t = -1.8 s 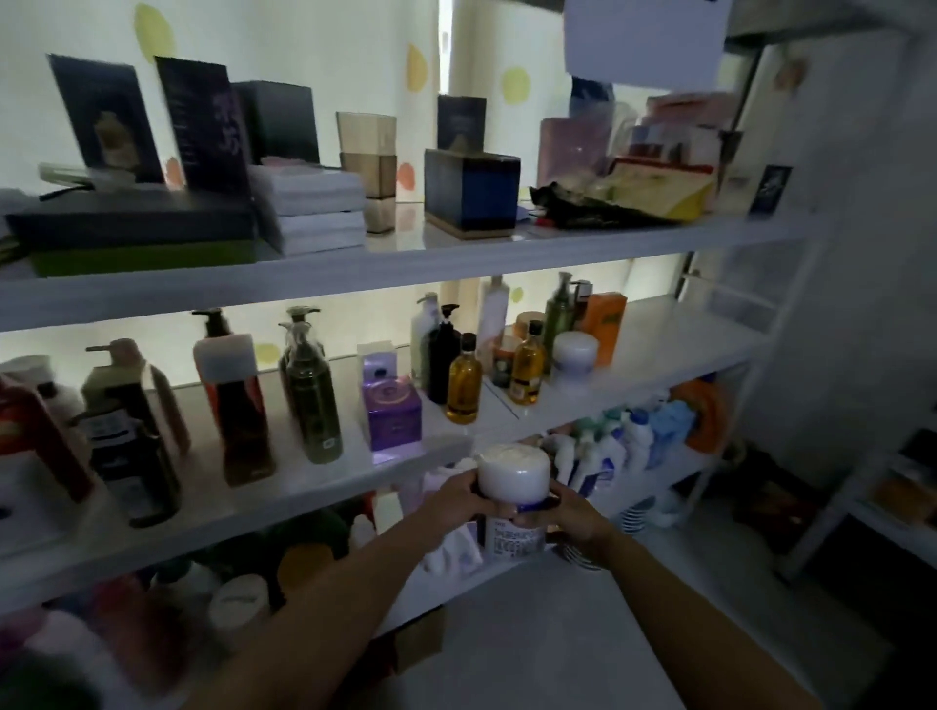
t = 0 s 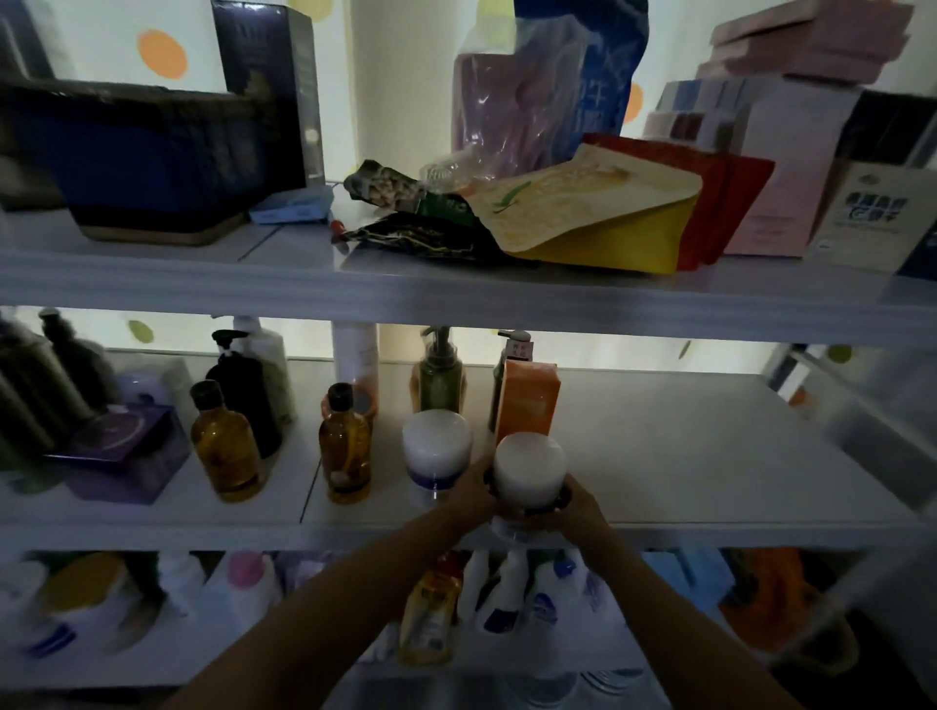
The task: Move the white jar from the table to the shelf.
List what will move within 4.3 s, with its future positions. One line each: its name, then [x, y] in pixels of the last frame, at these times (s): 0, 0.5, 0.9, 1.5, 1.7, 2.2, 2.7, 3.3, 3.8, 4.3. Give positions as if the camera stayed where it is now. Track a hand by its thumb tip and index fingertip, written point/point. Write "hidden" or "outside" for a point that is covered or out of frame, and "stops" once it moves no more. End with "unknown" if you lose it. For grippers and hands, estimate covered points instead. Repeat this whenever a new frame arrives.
left hand: [541, 532]/[542, 474] [483, 482]/[491, 485] unknown
right hand: [514, 517]/[537, 475] [538, 539]/[553, 493] unknown

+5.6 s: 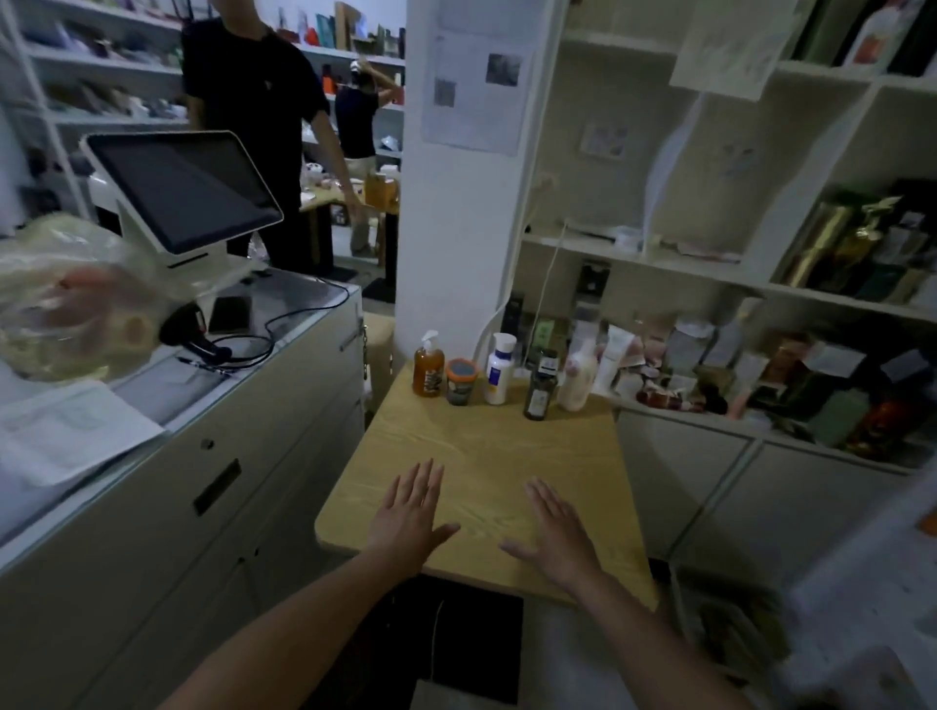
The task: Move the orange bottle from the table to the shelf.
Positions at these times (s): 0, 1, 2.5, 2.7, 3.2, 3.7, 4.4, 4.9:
orange pump bottle: [427, 367] [427, 367] [474, 341] [550, 370] outside hidden hidden hidden
left hand: [463, 515]/[438, 459] [425, 360]/[408, 331] [469, 329]/[483, 307] [544, 353]/[568, 333] unknown
right hand: [494, 536]/[527, 477] [419, 365]/[444, 340] [442, 358]/[469, 353] [506, 388]/[546, 381] outside unknown

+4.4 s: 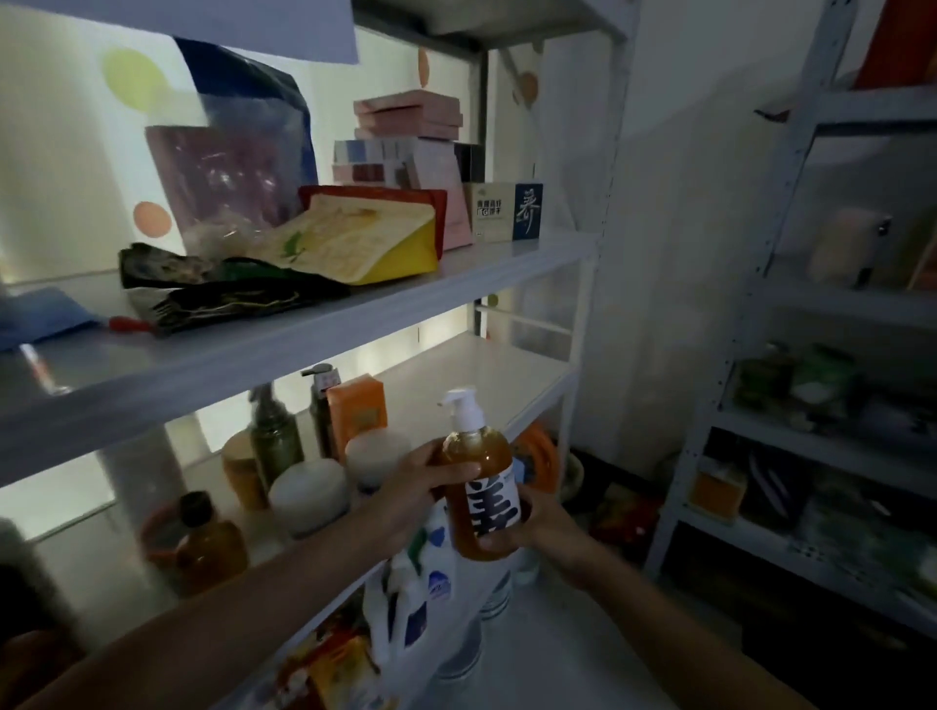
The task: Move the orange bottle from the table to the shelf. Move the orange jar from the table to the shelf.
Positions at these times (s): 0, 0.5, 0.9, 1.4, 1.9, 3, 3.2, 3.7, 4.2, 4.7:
orange pump bottle: [479, 486] [509, 407] [461, 393] [431, 398] [426, 401] [385, 393] stops
left hand: [485, 474]/[479, 449] [523, 388]/[511, 381] [481, 365]/[464, 362] [451, 381]/[427, 366] [459, 396]/[418, 392] [415, 398]/[400, 383] [412, 399]/[404, 387] [450, 392]/[423, 375] [440, 406]/[399, 387] outside
right hand: [478, 544]/[476, 498] [525, 442]/[512, 419] [470, 414]/[460, 399] [440, 416]/[429, 393] [453, 409]/[439, 382] [416, 399]/[406, 380] [418, 400]/[407, 382] [463, 413]/[427, 391] [470, 438]/[413, 391] outside/[243, 647]

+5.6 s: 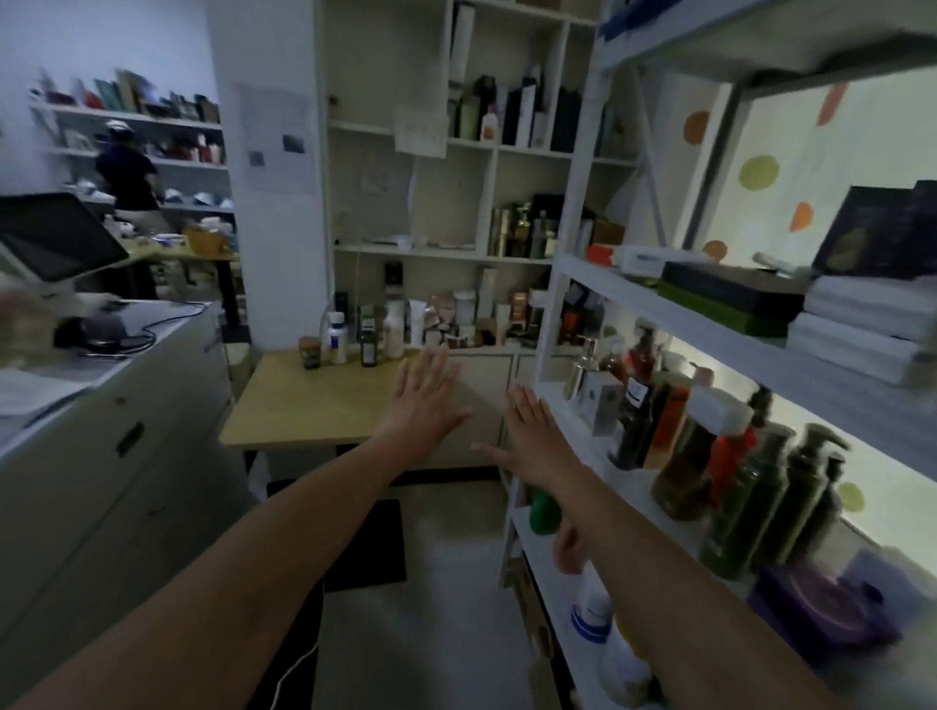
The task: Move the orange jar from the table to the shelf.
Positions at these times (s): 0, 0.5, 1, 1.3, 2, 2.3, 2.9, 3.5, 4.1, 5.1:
orange jar with grey lid top: [309, 351] [309, 351] [309, 351] [309, 351] [309, 351] [309, 351] [312, 347] [316, 346] [339, 333] [516, 500]
left hand: [470, 407]/[456, 355] [358, 340]/[345, 304] [290, 305]/[279, 279] [293, 304]/[282, 280] [292, 310]/[282, 300] [293, 324]/[286, 312] [301, 356]/[304, 338] [304, 351]/[312, 343] [329, 345]/[341, 335] [500, 507]/[542, 506]
right hand: [473, 442]/[506, 383] [362, 363]/[389, 320] [298, 323]/[323, 288] [301, 315]/[322, 286] [297, 320]/[319, 305] [302, 334]/[324, 320] [298, 347]/[320, 349] [310, 357]/[320, 351] [324, 342]/[342, 341] [491, 517]/[532, 526]

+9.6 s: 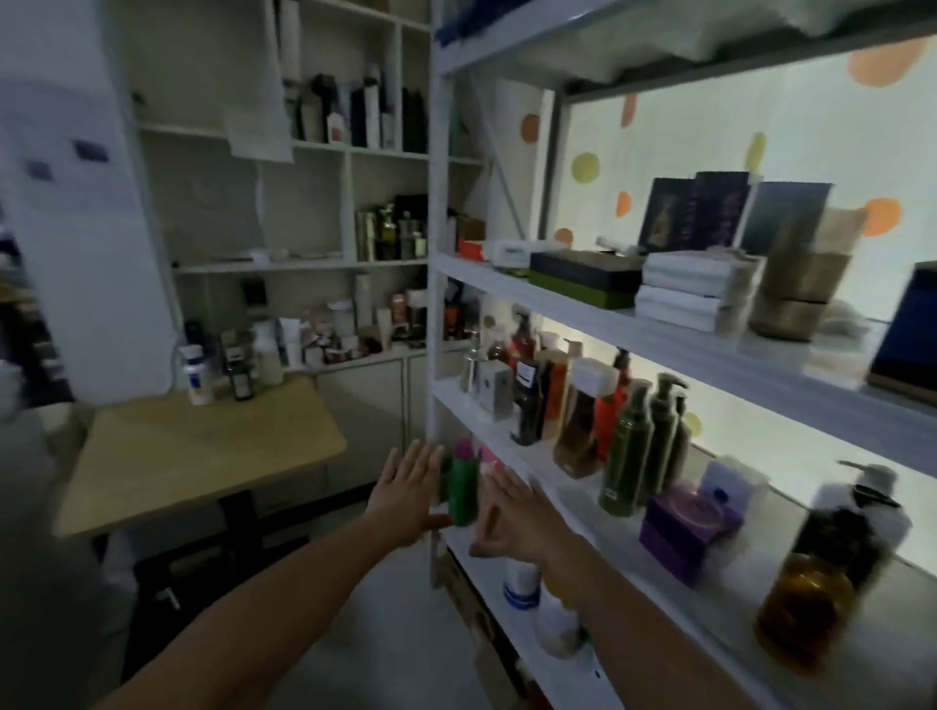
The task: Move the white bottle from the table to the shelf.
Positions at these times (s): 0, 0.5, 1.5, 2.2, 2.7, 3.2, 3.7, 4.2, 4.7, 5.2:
white bottle with blue label: [196, 375] [196, 375] [196, 375] [194, 368] [200, 380] [191, 379] [209, 355] [309, 347] [475, 408] [640, 621]
left hand: [459, 509]/[438, 440] [340, 410]/[309, 365] [192, 363]/[158, 334] [172, 358]/[140, 337] [198, 360]/[192, 359] [188, 356]/[184, 358] [204, 328]/[207, 328] [302, 320]/[309, 321] [448, 407]/[466, 392] [589, 598]/[634, 589]
right hand: [462, 547]/[483, 464] [358, 432]/[364, 378] [204, 373]/[214, 341] [178, 368]/[196, 349] [197, 386]/[200, 378] [186, 370]/[191, 373] [190, 361]/[211, 357] [285, 355]/[302, 346] [430, 417]/[458, 405] [561, 601]/[607, 586]

